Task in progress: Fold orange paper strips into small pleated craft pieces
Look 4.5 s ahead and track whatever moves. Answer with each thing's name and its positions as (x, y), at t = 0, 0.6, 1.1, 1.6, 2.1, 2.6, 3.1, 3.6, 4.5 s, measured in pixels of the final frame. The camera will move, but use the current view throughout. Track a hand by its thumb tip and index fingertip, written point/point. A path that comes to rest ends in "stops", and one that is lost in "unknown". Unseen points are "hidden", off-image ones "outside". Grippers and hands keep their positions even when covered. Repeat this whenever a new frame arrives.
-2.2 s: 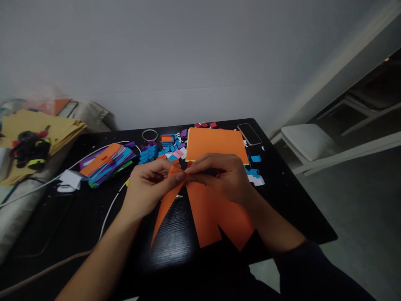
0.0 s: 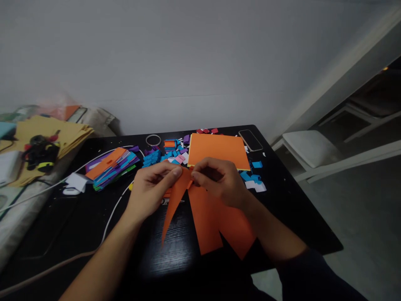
long folded orange paper strip: (175, 199) (179, 208) (191, 163) (183, 176) (201, 202) (203, 207) (205, 206) (205, 204) (197, 185)
left hand: (181, 170)/(185, 175) (191, 175)/(192, 178) (176, 173)/(170, 178) (168, 165)/(166, 169) (187, 179)/(184, 186) (185, 180)/(185, 173) (182, 182)/(186, 176) (181, 181)/(186, 175) (180, 174)/(181, 177)
right hand: (191, 175)/(193, 178) (190, 168)/(193, 173) (224, 137)/(224, 143) (208, 158)/(210, 159) (188, 175)/(191, 170) (188, 177)/(190, 168) (187, 178)/(189, 170) (188, 178)/(189, 170) (188, 170)/(189, 164)

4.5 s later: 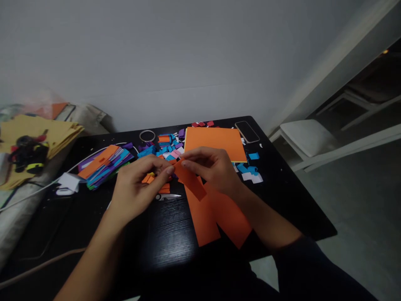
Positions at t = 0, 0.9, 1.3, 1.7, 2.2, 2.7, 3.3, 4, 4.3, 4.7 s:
long folded orange paper strip: (190, 179) (190, 191) (178, 222) (161, 231) (159, 229) (159, 230) (160, 228) (163, 229) (161, 230) (148, 233)
left hand: (171, 169)/(173, 171) (177, 176)/(176, 179) (148, 209)/(149, 214) (132, 231)/(132, 237) (125, 235)/(126, 238) (145, 241)/(150, 228) (158, 245)/(161, 230) (151, 249)/(145, 226) (144, 249)/(136, 230) (144, 249)/(134, 229)
right hand: (179, 165)/(180, 157) (175, 179)/(178, 182) (179, 213)/(180, 218) (182, 217)/(184, 222) (192, 210)/(194, 214) (171, 235)/(167, 238) (172, 240)/(166, 234) (189, 232)/(183, 222) (190, 229)/(183, 221) (150, 229)/(155, 225)

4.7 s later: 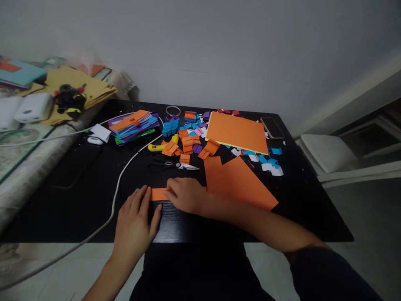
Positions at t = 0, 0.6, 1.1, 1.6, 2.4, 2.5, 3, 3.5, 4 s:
long folded orange paper strip: (164, 194) (170, 194) (176, 194) (189, 193) (176, 194) (175, 194) (181, 193) (194, 191) (207, 180)
wide flat orange paper strip: (216, 178) (216, 178) (221, 171) stops
left hand: (159, 205)/(152, 187) (159, 205)/(150, 188) (158, 205)/(149, 188) (184, 193)/(184, 194) (154, 186)/(148, 192) (148, 186)/(142, 192) (168, 191)/(168, 188) (190, 195)/(189, 195) (202, 177)/(201, 181)
right hand: (167, 190)/(171, 189) (177, 186)/(182, 191) (203, 185)/(209, 192) (200, 194)/(197, 197) (200, 193)/(196, 197) (200, 193)/(197, 197) (199, 200)/(196, 195) (201, 196)/(195, 183) (209, 178)/(207, 177)

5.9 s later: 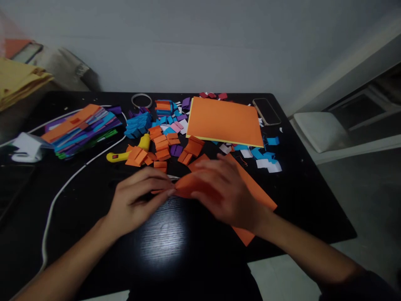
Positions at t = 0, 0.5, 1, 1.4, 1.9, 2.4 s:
long folded orange paper strip: (188, 185) (180, 195) (167, 213) (168, 213) (167, 212) (163, 214)
left hand: (171, 190)/(175, 189) (159, 189)/(161, 192) (144, 208)/(141, 214) (160, 230)/(165, 213) (160, 241)/(160, 214) (137, 236)/(138, 217)
right hand: (198, 187)/(194, 175) (207, 193)/(207, 198) (210, 190)/(207, 193) (184, 219)/(174, 218) (201, 217)/(187, 207) (196, 213)/(190, 209)

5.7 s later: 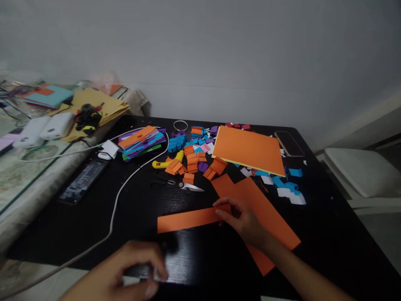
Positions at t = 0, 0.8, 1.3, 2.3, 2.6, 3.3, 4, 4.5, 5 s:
long folded orange paper strip: (194, 218) (200, 214) (201, 219) (195, 226) (195, 224) (197, 229) stops
right hand: (216, 210)/(213, 207) (214, 214)/(214, 197) (213, 225)/(212, 211) (218, 205)/(217, 200) (219, 206)/(219, 201) (220, 205)/(220, 196) (219, 206)/(218, 205) stops

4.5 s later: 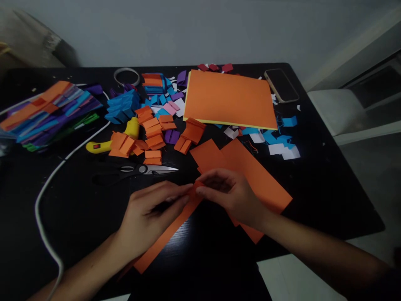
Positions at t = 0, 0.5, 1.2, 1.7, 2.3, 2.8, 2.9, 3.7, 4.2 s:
long folded orange paper strip: (169, 232) (170, 231) (168, 232) (176, 236) (194, 240) (206, 222) (210, 226) (195, 199) (189, 198)
left hand: (188, 198)/(194, 191) (188, 199)/(196, 194) (187, 198)/(194, 195) (190, 198)/(189, 193) (192, 196)/(190, 208) (189, 193)/(185, 205) (189, 193)/(182, 207) (170, 179)/(165, 192) (186, 189)/(182, 206)
right hand: (195, 191)/(197, 184) (196, 192)/(198, 183) (199, 186)/(195, 177) (194, 194)/(197, 174) (193, 193)/(196, 175) (190, 197)/(193, 200) (189, 197)/(192, 200) (189, 208)/(196, 206) (188, 213)/(193, 208)

